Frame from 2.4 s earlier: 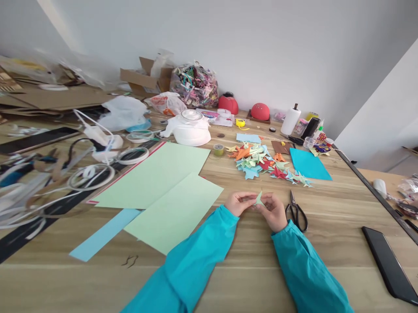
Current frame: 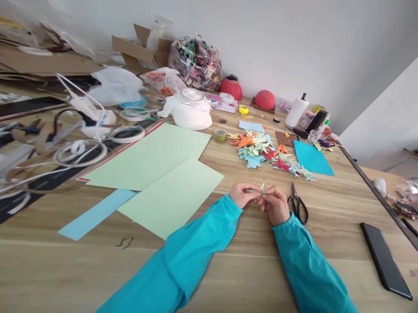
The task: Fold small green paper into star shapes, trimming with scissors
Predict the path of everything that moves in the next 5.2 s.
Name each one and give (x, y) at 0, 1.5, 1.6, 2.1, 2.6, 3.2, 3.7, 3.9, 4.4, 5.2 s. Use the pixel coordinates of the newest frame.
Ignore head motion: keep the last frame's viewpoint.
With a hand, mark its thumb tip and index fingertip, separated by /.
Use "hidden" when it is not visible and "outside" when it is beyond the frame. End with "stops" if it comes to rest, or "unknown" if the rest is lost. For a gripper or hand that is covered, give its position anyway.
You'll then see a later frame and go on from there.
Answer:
left hand: (265, 195)/(263, 192) (265, 192)/(262, 190) (265, 192)/(262, 191) (263, 193)/(262, 191) (262, 193)/(264, 189) (263, 192)/(263, 188) (261, 191)/(264, 186) (260, 190)/(264, 186) (258, 190)/(264, 186) (264, 191)/(263, 182)

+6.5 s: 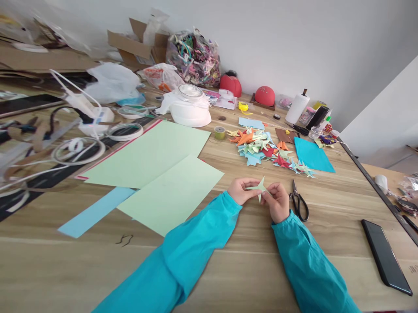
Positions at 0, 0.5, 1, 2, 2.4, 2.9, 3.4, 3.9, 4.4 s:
left hand: (265, 194)/(261, 183) (264, 193)/(262, 180) (265, 194)/(262, 179) (262, 183)/(260, 183) (264, 186)/(260, 185) (263, 191)/(262, 186) stops
right hand: (263, 191)/(268, 192) (264, 191)/(268, 190) (265, 190)/(269, 190) (265, 188)/(268, 187) (264, 188)/(266, 185) (264, 187)/(261, 196) (258, 194)/(259, 199) stops

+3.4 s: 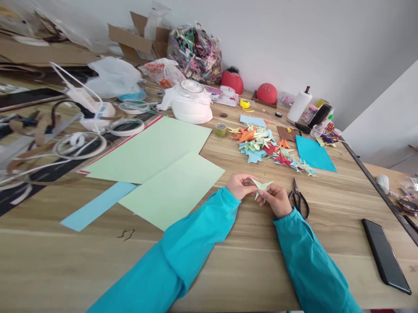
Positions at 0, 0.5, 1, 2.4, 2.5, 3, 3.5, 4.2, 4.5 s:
left hand: (262, 190)/(260, 183) (264, 189)/(262, 185) (262, 188)/(260, 186) (266, 185)/(259, 190) (265, 183)/(259, 188) (265, 186)/(261, 190) (268, 189)/(264, 191) (266, 183)/(261, 192) (265, 183)/(260, 190)
right hand: (259, 192)/(260, 196) (260, 191)/(261, 196) (260, 191)/(260, 197) (265, 188)/(262, 193) (268, 185)/(262, 192) (265, 185)/(264, 194) stops

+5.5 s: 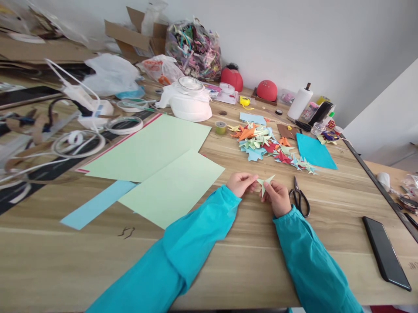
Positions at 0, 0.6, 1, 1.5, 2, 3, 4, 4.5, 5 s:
left hand: (261, 176)/(257, 183) (261, 176)/(257, 185) (263, 178)/(258, 185) (263, 182)/(259, 187) (263, 184)/(260, 187) (264, 185)/(261, 188) (261, 182)/(258, 184) (262, 178)/(258, 184) (264, 187)/(259, 187)

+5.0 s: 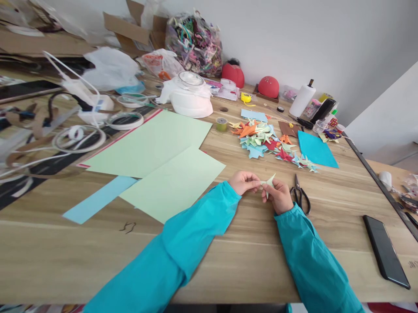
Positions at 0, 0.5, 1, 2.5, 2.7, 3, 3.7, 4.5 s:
left hand: (265, 184)/(260, 185) (262, 184)/(260, 184) (259, 173)/(259, 178) (263, 180)/(261, 182) (261, 178)/(260, 180) (266, 181)/(262, 186) stops

